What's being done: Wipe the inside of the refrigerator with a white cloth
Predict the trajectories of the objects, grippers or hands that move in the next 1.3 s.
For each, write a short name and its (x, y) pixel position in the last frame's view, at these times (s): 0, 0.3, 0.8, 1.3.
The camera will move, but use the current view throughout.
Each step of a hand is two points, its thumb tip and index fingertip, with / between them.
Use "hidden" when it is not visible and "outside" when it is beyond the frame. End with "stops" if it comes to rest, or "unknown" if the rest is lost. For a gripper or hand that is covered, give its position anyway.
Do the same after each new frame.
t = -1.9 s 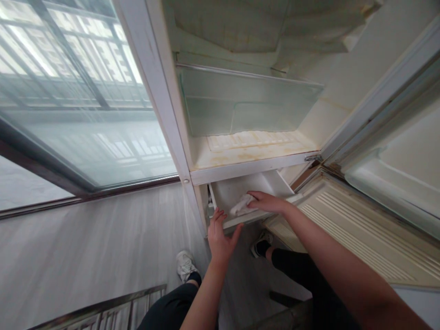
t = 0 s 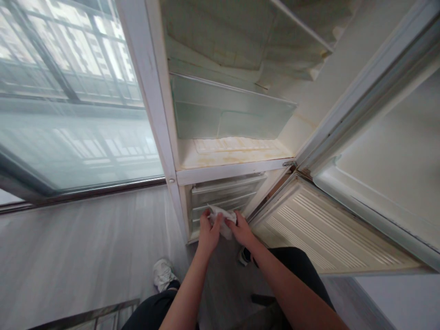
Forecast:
white cloth: (223, 219) (232, 227) (231, 227) (232, 220)
left hand: (219, 213)/(211, 209) (231, 222)/(228, 229) (228, 215)/(221, 219) (226, 212)/(226, 211)
right hand: (226, 218)/(228, 217) (232, 231)/(236, 228) (231, 220)/(233, 220) (235, 214)/(234, 218)

